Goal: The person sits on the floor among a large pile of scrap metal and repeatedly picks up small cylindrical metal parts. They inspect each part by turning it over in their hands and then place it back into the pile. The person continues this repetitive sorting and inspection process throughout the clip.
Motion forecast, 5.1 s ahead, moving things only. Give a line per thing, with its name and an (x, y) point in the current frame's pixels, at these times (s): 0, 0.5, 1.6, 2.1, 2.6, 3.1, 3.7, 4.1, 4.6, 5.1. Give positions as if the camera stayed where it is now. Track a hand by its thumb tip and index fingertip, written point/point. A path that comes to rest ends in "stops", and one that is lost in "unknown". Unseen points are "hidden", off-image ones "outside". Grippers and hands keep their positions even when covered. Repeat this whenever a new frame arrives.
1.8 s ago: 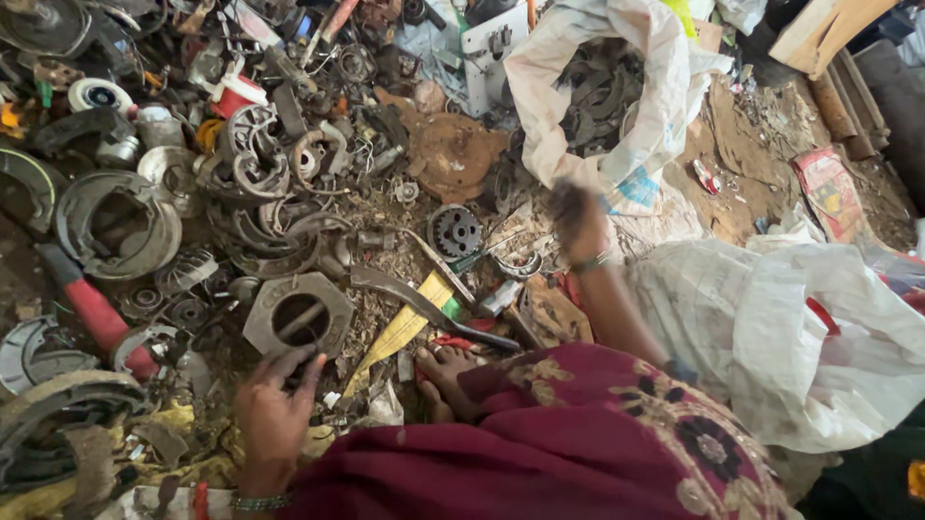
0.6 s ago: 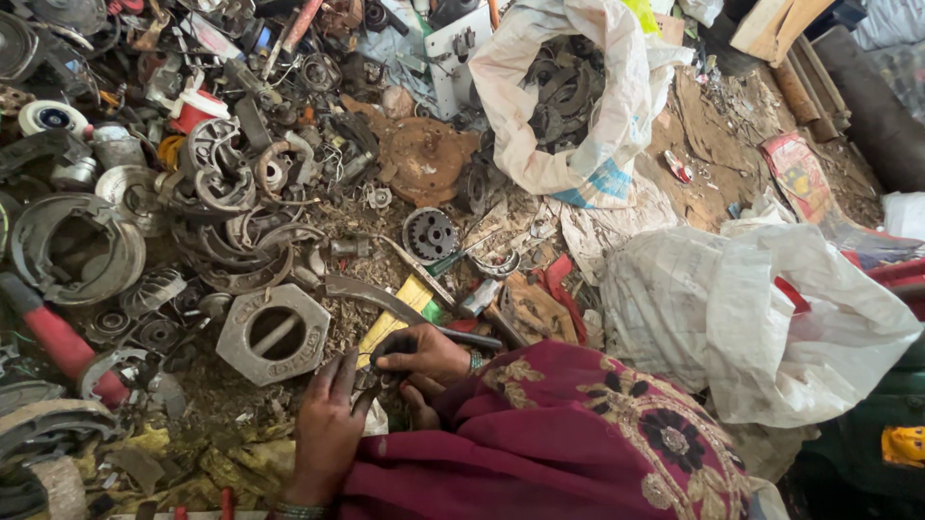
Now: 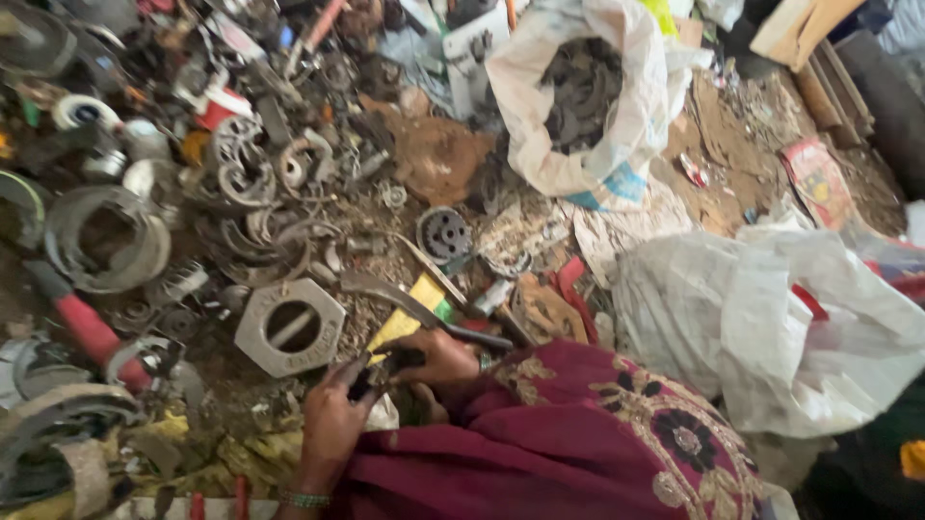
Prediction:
grey metal bracket: hidden hidden hidden hidden hidden (346, 157) (406, 314) (402, 346) (363, 362) (375, 354)
small dark metal part: (376, 371) (342, 379) (204, 377) hidden hidden hidden hidden hidden hidden hidden
left hand: (380, 388)/(363, 356) (357, 385)/(353, 367) (236, 369)/(212, 355) (252, 375)/(228, 360) (249, 378)/(224, 363) (247, 376)/(222, 360) (375, 380)/(332, 332) (364, 369)/(369, 356) (344, 361)/(341, 356) (380, 371)/(339, 334)
right hand: (398, 381)/(379, 351) (399, 375)/(385, 353) (398, 391)/(385, 378) (389, 382)/(379, 368) (365, 261)/(343, 226) (336, 166)/(338, 155) (431, 299)/(422, 276) (429, 333)/(410, 304) (411, 357)/(398, 315) (409, 364)/(400, 346)

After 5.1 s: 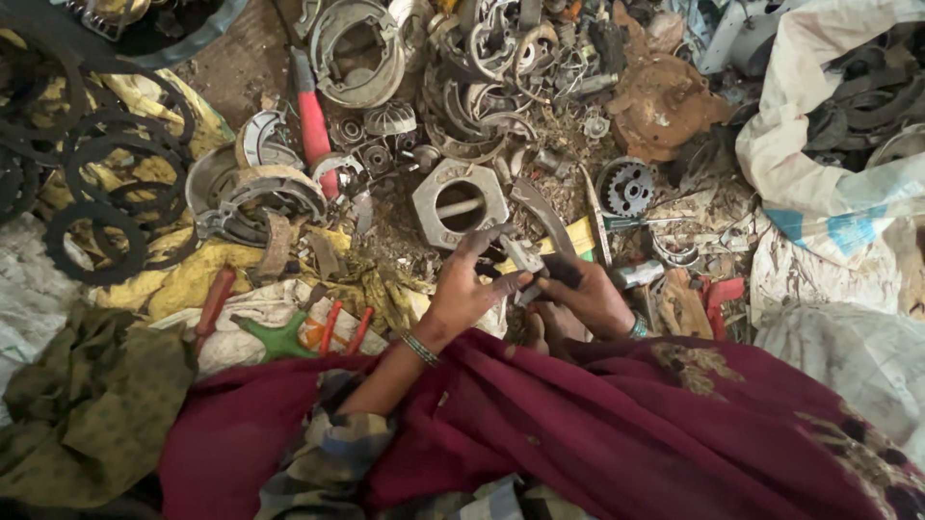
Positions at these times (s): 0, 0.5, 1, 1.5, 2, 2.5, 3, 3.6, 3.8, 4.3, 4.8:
grey metal bracket: (522, 261) (528, 265) (527, 293) (526, 270) (499, 269) (446, 240) (450, 240) (444, 238) stops
left hand: (527, 277)/(509, 225) (541, 294)/(527, 229) (539, 288)/(539, 255) (500, 252)/(518, 229) (525, 292)/(521, 281) (451, 224)/(462, 223) (440, 218)/(444, 265) (441, 223)/(448, 251) (445, 223)/(447, 232) (435, 206)/(446, 255) (428, 210)/(440, 254)
right hand: (541, 287)/(538, 267) (549, 274)/(551, 274) (543, 289)/(542, 285) (552, 271)/(544, 284) (540, 281)/(531, 295) (536, 310)/(537, 299) (570, 336)/(568, 320) (615, 310)/(616, 294) (654, 296)/(667, 300) (652, 285)/(677, 296) (655, 282)/(668, 299)

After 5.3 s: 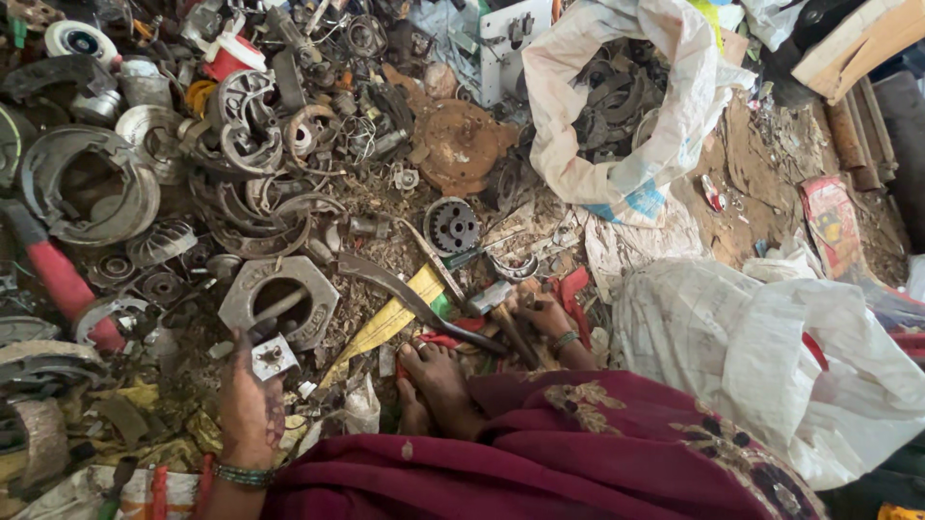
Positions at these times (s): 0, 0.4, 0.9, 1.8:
grey metal bracket: (269, 357) (273, 344) (297, 340) (286, 297)
red-handled pliers: (448, 334) (448, 334) (448, 334) (347, 331)
left hand: (238, 331)/(279, 329) (270, 327)/(292, 336) (360, 353)/(353, 326) (306, 312)/(308, 308)
right hand: (510, 305)/(516, 308) (534, 292)/(543, 290) (450, 295)/(451, 280) (342, 329)/(330, 297)

